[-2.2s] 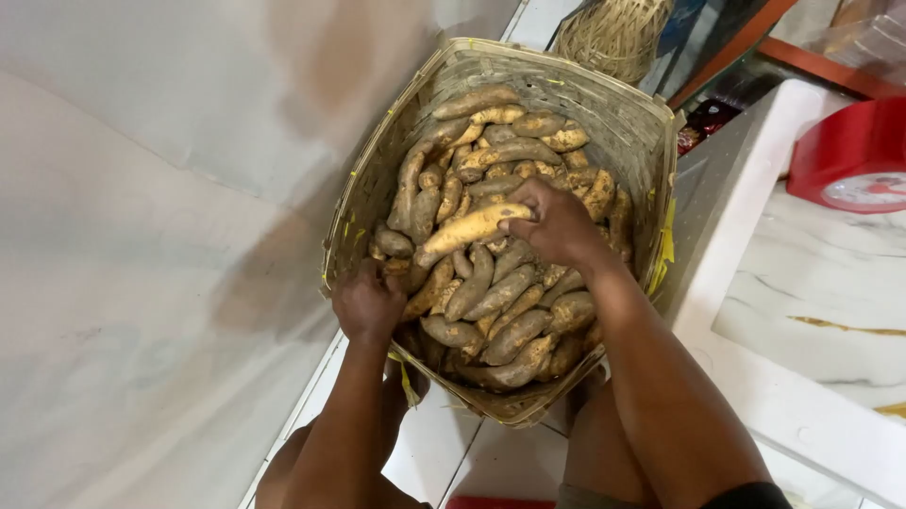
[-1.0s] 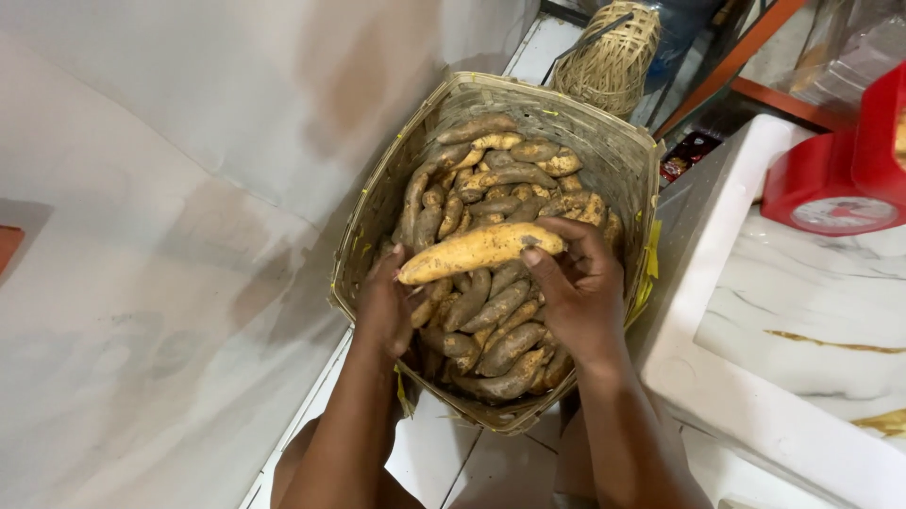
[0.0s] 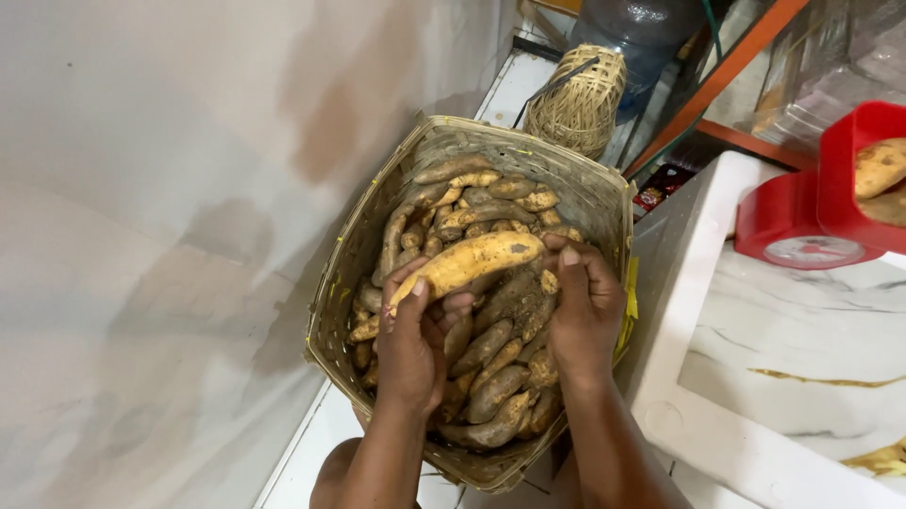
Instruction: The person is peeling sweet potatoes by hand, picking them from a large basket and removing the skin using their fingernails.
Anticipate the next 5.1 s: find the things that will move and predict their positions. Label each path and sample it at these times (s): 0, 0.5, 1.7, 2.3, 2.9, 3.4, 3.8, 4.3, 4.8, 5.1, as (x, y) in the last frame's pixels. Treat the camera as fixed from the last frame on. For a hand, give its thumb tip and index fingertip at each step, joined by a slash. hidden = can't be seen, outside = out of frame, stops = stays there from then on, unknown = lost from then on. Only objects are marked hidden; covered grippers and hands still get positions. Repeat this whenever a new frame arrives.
long yellow sweet potato: (466, 262) (514, 269) (498, 272) (503, 278) (496, 271) (504, 269) (500, 270) (498, 278) (501, 282) (487, 278)
left hand: (418, 283)/(422, 260) (475, 291)/(488, 273) (495, 312)/(475, 270) (512, 320)/(515, 307) (474, 285)/(492, 263) (494, 292)/(506, 268) (509, 303)/(503, 264) (488, 288)/(513, 287) (496, 291)/(519, 291) (456, 275)/(501, 284)
right hand: (575, 254)/(546, 258) (530, 245)/(512, 248) (483, 281)/(492, 266) (513, 247)/(481, 247) (479, 282)/(498, 232) (491, 262)/(529, 241) (489, 262)/(491, 240) (486, 265)/(480, 240) (498, 249)/(482, 242) (481, 284)/(483, 241)

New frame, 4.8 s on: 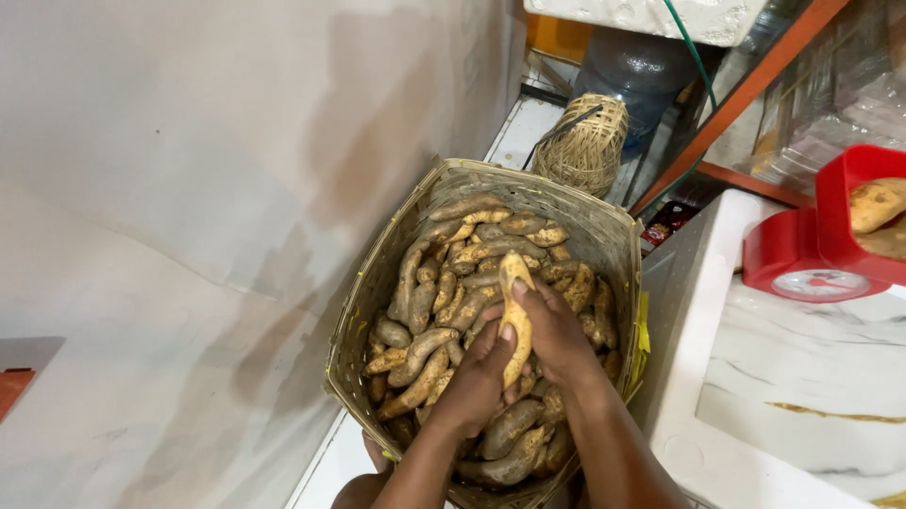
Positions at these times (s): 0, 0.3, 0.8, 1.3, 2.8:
left hand: (513, 325)/(534, 325) (474, 310)/(516, 319) (485, 319)/(507, 316) (495, 319)/(501, 304) (510, 333)/(504, 302)
right hand: (514, 285)/(497, 278) (498, 318)/(497, 277) (483, 329)/(496, 281) (495, 301)/(529, 270) (530, 270)/(503, 296)

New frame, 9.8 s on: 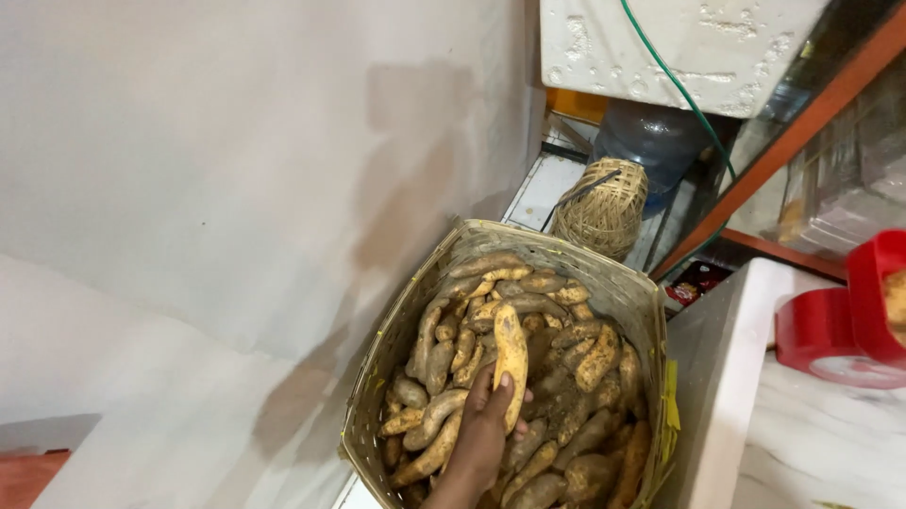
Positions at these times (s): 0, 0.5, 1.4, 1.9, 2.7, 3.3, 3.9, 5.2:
long yellow sweet potato: (511, 363) (508, 357) (518, 373) (535, 370) (530, 392) (532, 383) (527, 387) (553, 384)
left hand: (506, 372)/(515, 362) (501, 367)/(511, 349) (507, 392)/(510, 366) (526, 393)/(526, 362) (524, 412)/(520, 381) (519, 408)/(521, 378) (514, 409)/(515, 385) (542, 397)/(549, 381)

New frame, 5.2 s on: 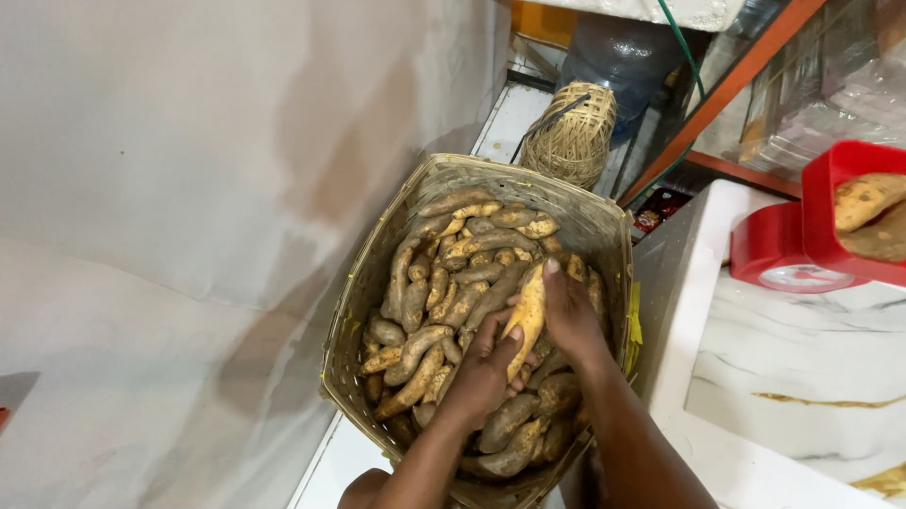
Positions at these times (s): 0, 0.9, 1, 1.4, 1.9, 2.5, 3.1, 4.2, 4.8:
long yellow sweet potato: (528, 317) (523, 309) (524, 307) (525, 311) (533, 309) (511, 299) (526, 308) (525, 321) (526, 323)
left hand: (517, 329)/(523, 314) (522, 328)/(500, 298) (521, 323)/(499, 297) (516, 324)/(510, 297) (526, 334)/(520, 296) (487, 313)/(500, 290) (520, 336)/(524, 312) (523, 366)/(506, 296) (526, 369)/(515, 330)
right hand: (548, 264)/(522, 286) (548, 270)/(533, 298) (551, 266)/(520, 288) (544, 269)/(518, 297) (548, 267)/(525, 289) (500, 301)/(499, 290) (524, 284)/(523, 296) (519, 283)/(530, 314) (540, 272)/(528, 287)

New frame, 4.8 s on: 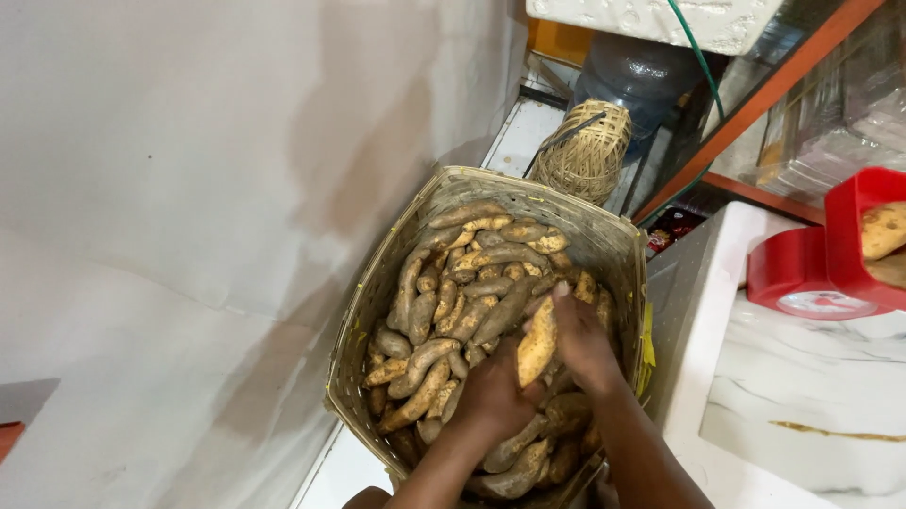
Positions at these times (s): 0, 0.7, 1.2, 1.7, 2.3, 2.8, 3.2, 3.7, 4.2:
long yellow sweet potato: (538, 339) (535, 334) (535, 332) (533, 331) (516, 330) (529, 322) (531, 325) (534, 333) (541, 337)
left hand: (537, 387)/(526, 347) (542, 371)/(533, 327) (538, 376)/(517, 328) (541, 375)/(522, 338) (530, 344)/(535, 336) (537, 365)/(535, 314) (535, 365)/(532, 336) (534, 371)/(527, 327) (528, 367)/(532, 324)
right hand: (554, 288)/(540, 303) (527, 303)/(519, 317) (556, 288)/(531, 317) (552, 290)/(521, 308) (520, 319)/(513, 303) (518, 316)/(517, 301) (514, 319)/(519, 302) (538, 301)/(527, 311) (550, 295)/(536, 311)

